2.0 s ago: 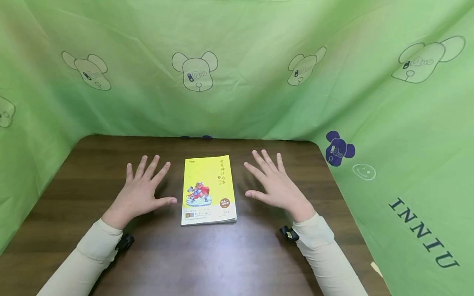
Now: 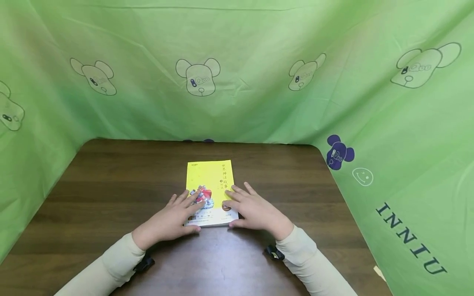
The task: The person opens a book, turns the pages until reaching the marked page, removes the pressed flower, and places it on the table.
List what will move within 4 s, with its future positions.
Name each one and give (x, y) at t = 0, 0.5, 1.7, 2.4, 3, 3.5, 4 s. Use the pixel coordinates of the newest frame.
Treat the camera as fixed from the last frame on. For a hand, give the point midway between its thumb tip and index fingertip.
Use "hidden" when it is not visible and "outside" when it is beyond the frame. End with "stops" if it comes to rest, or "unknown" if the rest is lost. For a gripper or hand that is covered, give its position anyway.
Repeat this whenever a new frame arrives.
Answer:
yellow paperback book: (211, 192) (211, 192) (210, 191) (209, 190) (197, 190) stops
left hand: (216, 215) (224, 216) (223, 212) (209, 184) (191, 198) (188, 196) (199, 199)
right hand: (238, 215) (238, 215) (251, 205) (241, 210) (237, 214) (240, 214) (242, 213)

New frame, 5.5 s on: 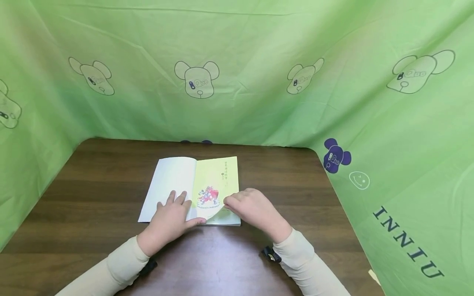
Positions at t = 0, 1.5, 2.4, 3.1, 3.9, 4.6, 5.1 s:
left hand: (209, 212) (204, 195) (199, 204) (204, 209) unknown
right hand: (239, 207) (236, 216) (238, 216) (240, 217) (246, 219) (248, 206) (240, 201)

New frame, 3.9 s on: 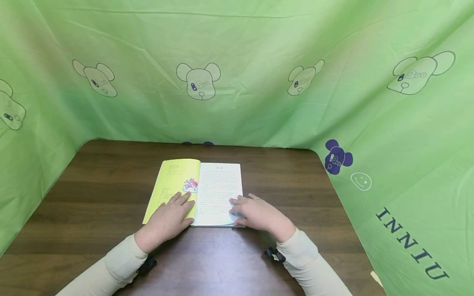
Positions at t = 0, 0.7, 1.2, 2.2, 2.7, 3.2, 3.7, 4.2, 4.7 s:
right hand: (247, 220) (249, 206) (241, 202) (243, 212) (243, 217) stops

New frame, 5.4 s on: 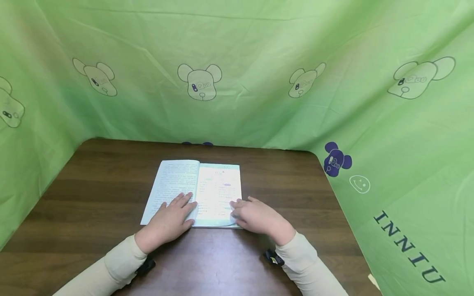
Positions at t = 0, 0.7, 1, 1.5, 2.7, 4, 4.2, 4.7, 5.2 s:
right hand: (252, 221) (250, 214) (250, 214) (247, 206) (244, 192) (242, 212) (243, 215) stops

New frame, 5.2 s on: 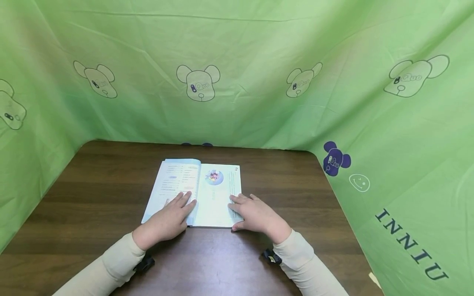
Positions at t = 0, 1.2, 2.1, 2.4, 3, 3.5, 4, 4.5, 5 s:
left hand: (202, 210) (212, 217) (207, 197) (207, 198) (209, 202) (211, 211) stops
right hand: (243, 218) (244, 200) (245, 195) (241, 215) (240, 220) (241, 220) (241, 220) (244, 220) (252, 221)

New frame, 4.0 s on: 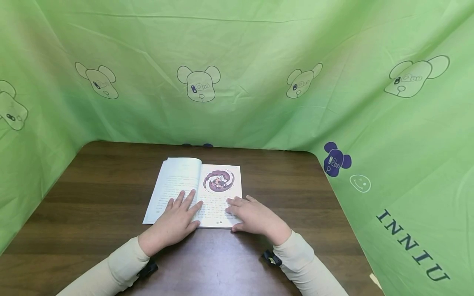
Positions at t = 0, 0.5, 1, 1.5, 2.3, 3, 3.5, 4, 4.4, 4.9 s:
left hand: (212, 213) (210, 213) (211, 213) (211, 214) (210, 212) (206, 197) (206, 197) (211, 206) (211, 209) (209, 211)
right hand: (242, 221) (244, 221) (253, 222) (249, 209) (243, 194) (242, 210) (240, 219) unknown

